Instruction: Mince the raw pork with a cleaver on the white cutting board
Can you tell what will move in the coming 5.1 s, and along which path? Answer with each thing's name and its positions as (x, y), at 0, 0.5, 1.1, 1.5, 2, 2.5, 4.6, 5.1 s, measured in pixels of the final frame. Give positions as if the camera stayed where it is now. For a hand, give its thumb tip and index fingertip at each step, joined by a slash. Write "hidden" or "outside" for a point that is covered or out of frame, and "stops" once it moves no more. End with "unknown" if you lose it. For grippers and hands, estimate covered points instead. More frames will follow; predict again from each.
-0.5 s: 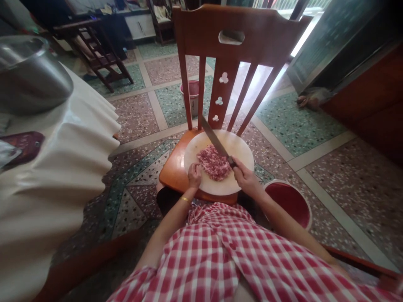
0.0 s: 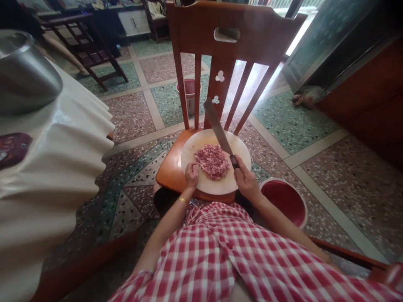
steel cleaver with dark handle: (220, 134) (220, 150) (220, 150) (221, 157) (224, 147) (232, 139) (224, 135) (219, 180)
right hand: (234, 172)/(232, 159) (233, 172)/(230, 162) (236, 171)/(232, 162) (234, 174)/(230, 166) (239, 170)/(236, 161) (241, 167)/(240, 157) (234, 162)/(231, 153) (245, 198)/(242, 189)

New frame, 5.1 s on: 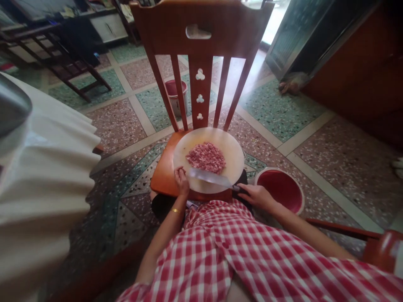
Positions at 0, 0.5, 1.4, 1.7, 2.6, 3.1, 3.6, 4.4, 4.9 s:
steel cleaver with dark handle: (213, 179) (215, 178) (212, 140) (202, 138) (199, 131) (199, 131) (197, 156) (195, 147) (200, 164)
left hand: (180, 170)/(183, 168) (183, 177)/(186, 175) (188, 168)/(190, 166) stops
right hand: (239, 194)/(236, 185) (238, 180)/(236, 175) (222, 165)/(220, 151) (219, 163)/(216, 151) (218, 162)/(215, 149) (217, 167)/(213, 154) (214, 172)/(210, 161) (215, 172)/(211, 161) (216, 177)/(212, 167)

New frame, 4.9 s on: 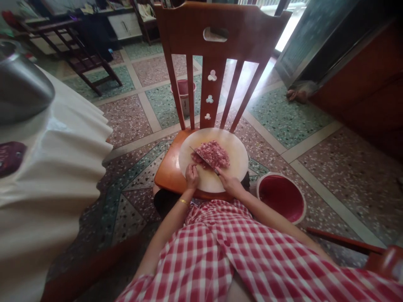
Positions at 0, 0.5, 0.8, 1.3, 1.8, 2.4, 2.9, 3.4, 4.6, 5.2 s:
steel cleaver with dark handle: (206, 162) (213, 158) (223, 157) (220, 152) (219, 156) (217, 135) (218, 144) (215, 155) (223, 140) (224, 147)
right hand: (221, 176)/(217, 166) (226, 174)/(223, 165) (235, 176)/(232, 166) (233, 169)/(230, 158) (231, 170)/(227, 160) (235, 167)/(232, 156) (233, 170)/(229, 160) (230, 170)/(226, 161) (233, 167)/(232, 155) (233, 163)/(231, 153)

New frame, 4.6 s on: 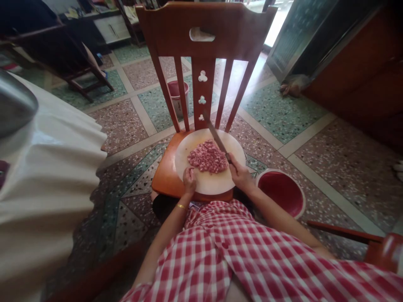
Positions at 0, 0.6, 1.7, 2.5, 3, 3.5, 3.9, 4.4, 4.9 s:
steel cleaver with dark handle: (218, 140) (219, 148) (218, 147) (227, 157) (209, 141) (202, 140) (203, 140) (205, 136) (206, 153)
right hand: (230, 168)/(227, 155) (230, 163)/(226, 153) (231, 161)/(229, 151) (230, 176)/(230, 171) (225, 163)/(222, 150) (222, 166)/(219, 154) (224, 167)/(221, 155) (225, 169)/(222, 156) (223, 173)/(219, 162)

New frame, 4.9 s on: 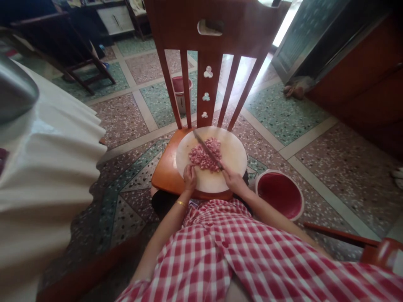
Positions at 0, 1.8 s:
steel cleaver with dark handle: (208, 151) (235, 156)
left hand: (192, 168)/(195, 167) (196, 135)/(198, 137)
right hand: (224, 172)/(221, 161) (245, 167)/(243, 164)

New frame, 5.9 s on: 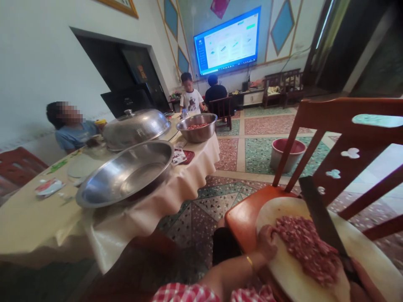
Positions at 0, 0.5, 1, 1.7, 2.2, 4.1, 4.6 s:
steel cleaver with dark handle: hidden hidden (310, 254) (308, 253) (336, 213) (323, 243) (324, 241)
left hand: (274, 236)/(280, 234) (275, 238)/(280, 235) (277, 237)/(282, 236) (277, 234)/(282, 235) (277, 231)/(281, 231) (278, 228)/(278, 227) unknown

